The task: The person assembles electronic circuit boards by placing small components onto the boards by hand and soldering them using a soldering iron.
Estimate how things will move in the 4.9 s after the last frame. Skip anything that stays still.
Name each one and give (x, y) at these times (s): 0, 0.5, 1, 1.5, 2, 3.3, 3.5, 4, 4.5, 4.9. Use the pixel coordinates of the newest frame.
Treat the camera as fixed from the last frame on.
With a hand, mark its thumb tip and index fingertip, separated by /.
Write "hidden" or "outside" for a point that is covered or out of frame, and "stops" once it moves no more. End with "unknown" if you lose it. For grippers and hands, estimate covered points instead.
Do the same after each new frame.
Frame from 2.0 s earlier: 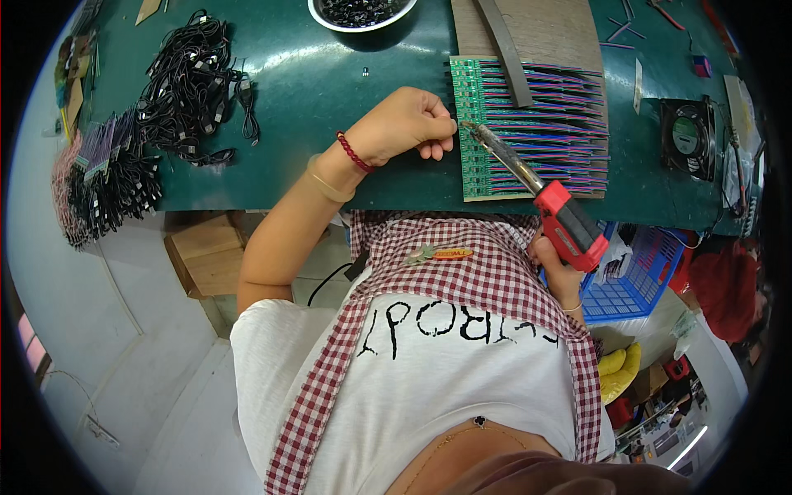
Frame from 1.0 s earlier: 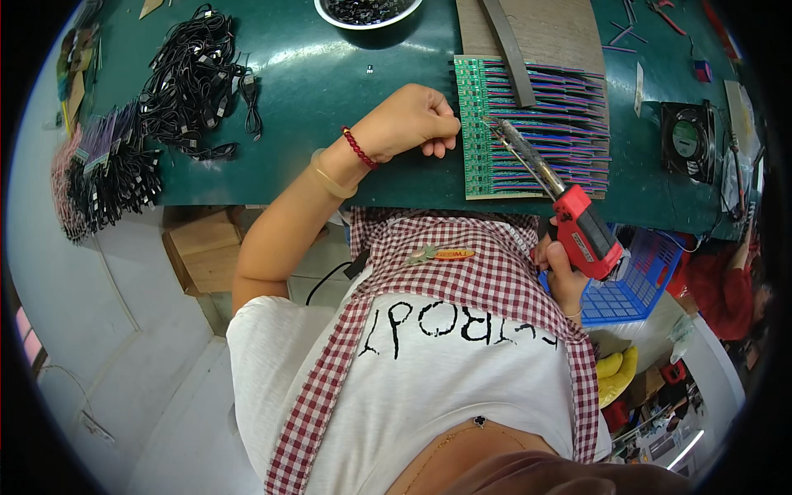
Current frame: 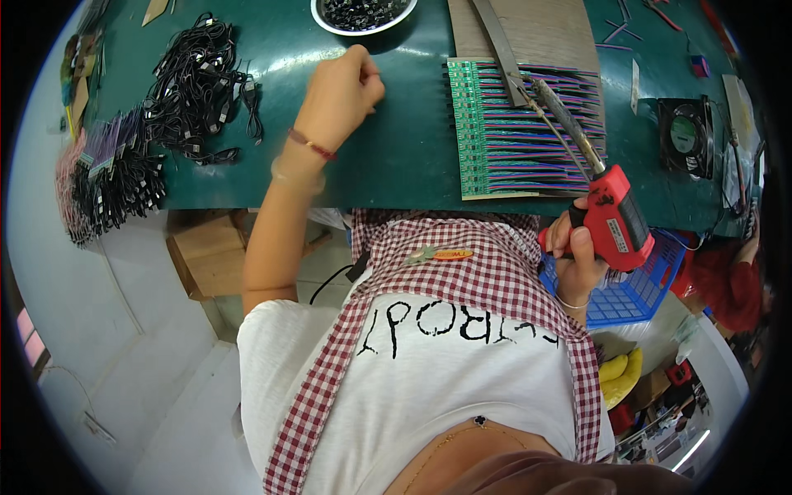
red soldering gun: (609, 210) (564, 174) (566, 181) (562, 224) (556, 231) (713, 281) (711, 256) (713, 236) (707, 263) (710, 244)
small black component: (432, 127) (509, 205) (458, 164) (455, 138) (457, 138) hidden hidden hidden hidden hidden
left hand: (377, 76)/(371, 75) (497, 200)/(500, 194) (454, 163)/(448, 166) (454, 138)/(445, 144) (455, 138)/(444, 143) (339, 20)/outside (349, 18)/(344, 4) outside (395, 65)/(392, 63) (395, 58)/(394, 56)
right hand: (576, 228)/(579, 194) (512, 207)/(520, 196) (522, 211)/(525, 197) (535, 250)/(535, 246) (529, 256)/(529, 254) (703, 277)/(707, 251) (706, 249)/(707, 239) (704, 223)/(697, 224) (696, 250)/(699, 234) (697, 238)/(697, 220)

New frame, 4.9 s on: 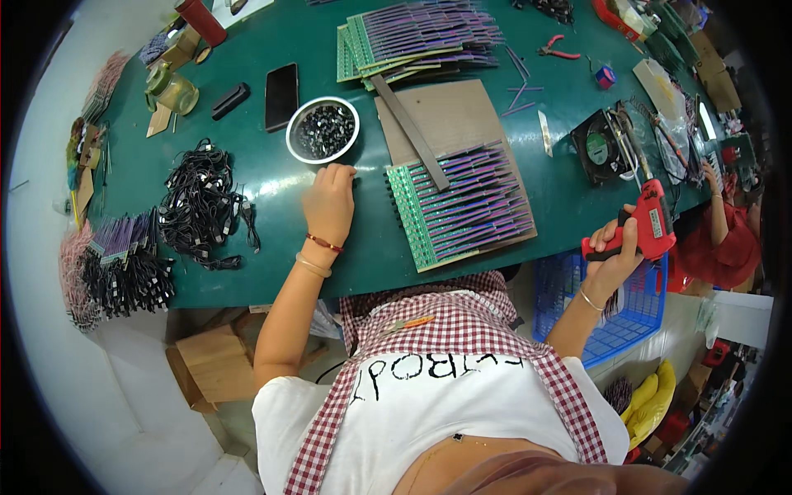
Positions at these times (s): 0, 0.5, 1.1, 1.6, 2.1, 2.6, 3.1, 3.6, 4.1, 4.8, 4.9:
red soldering gun: (650, 217) (554, 207) (479, 223) (516, 245) (513, 277) (512, 283) (514, 282) (526, 276) (541, 263) (468, 214) (464, 217)
small black component: hidden (436, 209) (449, 264) (409, 241) (408, 235) (409, 236) (410, 236) (409, 236) (407, 238) hidden hidden
small black component: hidden hidden hidden hidden hidden hidden hidden hidden hidden (421, 246) (428, 260)
left hand: (351, 176)/(350, 174) (423, 225)/(428, 220) (437, 268)/(441, 268) (403, 240)/(400, 247) (405, 238)/(398, 243) (407, 237)/(400, 243) (406, 237)/(400, 244) (406, 237)/(400, 244) (351, 187)/(340, 189) (411, 237)/(413, 252) (418, 249)/(420, 260)
right hand: (634, 220)/(630, 206) (526, 227)/(542, 203) (448, 262)/(456, 245) (492, 277)/(494, 274) (497, 307)/(499, 294) (493, 315)/(493, 307) (495, 310)/(496, 306) (506, 300)/(505, 279) (521, 285)/(517, 263) (439, 260)/(450, 225) (435, 261)/(439, 239)

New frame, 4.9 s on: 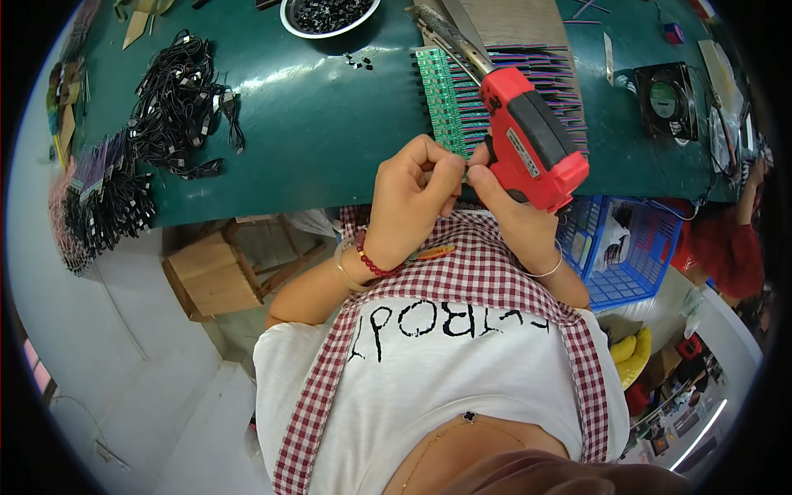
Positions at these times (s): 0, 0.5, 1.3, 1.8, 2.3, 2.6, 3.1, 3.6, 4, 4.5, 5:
red soldering gun: (521, 127) (539, 152) (553, 219) (552, 224) (552, 223) (569, 223) (579, 219) (550, 176) (569, 170) (565, 153) (544, 161)
small black component: (465, 173) (433, 156) (435, 142) (436, 143) (437, 143) (437, 141) (432, 145) hidden hidden hidden hidden
left hand: (454, 157)/(454, 171) (433, 161)/(426, 166) (432, 145)/(425, 151) (434, 147)/(424, 152) (434, 147)/(423, 151) (436, 147)/(424, 151) (418, 129)/(407, 136) (355, 62)/(346, 58) (342, 56)/(342, 50) (339, 86)/(342, 88) (392, 139)/(396, 131)
right hand: (474, 176)/(484, 147) (500, 191)/(502, 166) (525, 245)/(531, 237) (525, 253)/(531, 240) (525, 254)/(530, 238) (540, 247)/(545, 223) (552, 241)/(552, 213) (537, 214)/(556, 180) (555, 208)/(565, 182) (542, 191)/(572, 156) (525, 200)/(560, 167)

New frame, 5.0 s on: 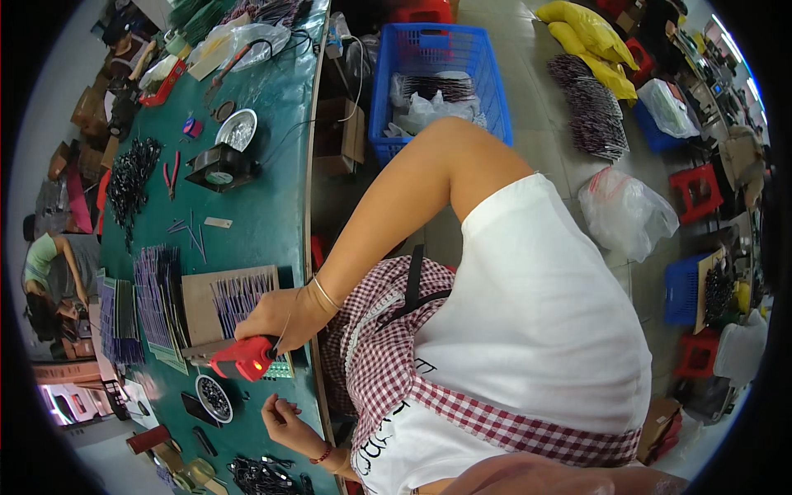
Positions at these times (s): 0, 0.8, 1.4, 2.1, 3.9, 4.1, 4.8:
red soldering gun: (241, 358) (233, 386) (254, 370) (290, 327) (255, 319) (255, 298) (162, 291)
small black component: hidden hidden (281, 394) (264, 388) (254, 399) hidden hidden
left hand: (277, 402)/(276, 396) (274, 414)/(284, 415) (280, 400)/(283, 400) (264, 391)/(268, 392) (258, 404)/(263, 408) (265, 493)/(260, 494) outside
right hand: (278, 352)/(246, 341) (255, 403)/(240, 382) (282, 392)/(272, 383) (308, 348)/(318, 344) (272, 341)/(270, 331) (267, 315)/(269, 311) (178, 310)/(188, 303)

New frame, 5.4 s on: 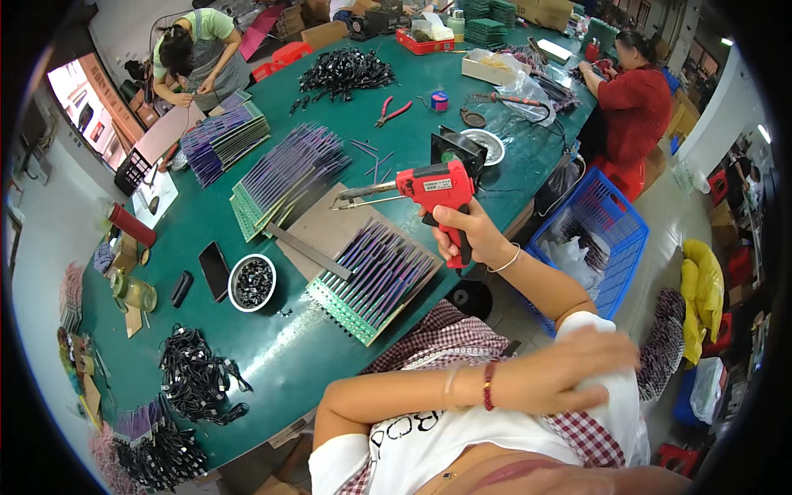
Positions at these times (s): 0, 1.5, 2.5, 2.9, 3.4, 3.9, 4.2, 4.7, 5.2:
red soldering gun: (429, 189) (438, 236) (393, 291) (409, 320) (401, 319) (467, 309) (477, 315) (472, 313) (476, 305)
small black component: hidden hidden (382, 337) (402, 350) (401, 354) (364, 339) stops
left hand: (599, 402)/(631, 363) (294, 309)/(288, 311) (374, 344)/(368, 333) (389, 353)/(392, 349) (396, 360)/(397, 364) (362, 338)/(361, 347) stops
right hand: (438, 213)/(427, 215) (444, 250)/(428, 252) (393, 338)/(385, 318) (409, 354)/(401, 338) (404, 356)/(399, 343) (467, 336)/(471, 336) (477, 348)/(478, 344) (473, 346)/(474, 345) (473, 337)/(467, 333)

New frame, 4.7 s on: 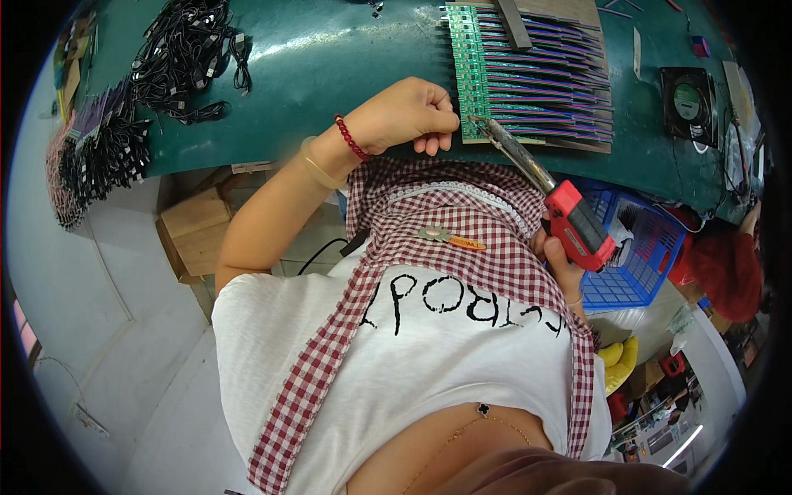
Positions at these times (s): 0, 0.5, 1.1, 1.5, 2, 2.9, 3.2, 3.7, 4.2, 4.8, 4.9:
red soldering gun: (570, 215) (587, 221) (612, 215) (620, 195) (579, 143) (581, 201) (568, 222) (562, 225) (566, 224) (585, 228) (586, 226)
small black component: hidden hidden hidden (412, 58) (517, 192) (458, 136) stops
left hand: (460, 123)/(445, 129) (459, 122)/(447, 128) (387, 15)/(371, 11) (412, 62)/(405, 61) (494, 196)/(509, 190) (454, 136)/(448, 143) (458, 132)/(449, 140) stops
right hand: (540, 242)/(539, 240) (555, 241)/(548, 224) (590, 232)/(583, 197) (587, 212)/(591, 177) (524, 185)/(539, 141) (559, 228)/(557, 195) (542, 245)/(541, 243) (535, 247)/(535, 247) (538, 247)/(539, 240) (562, 251)/(555, 233) (564, 248)/(557, 228)

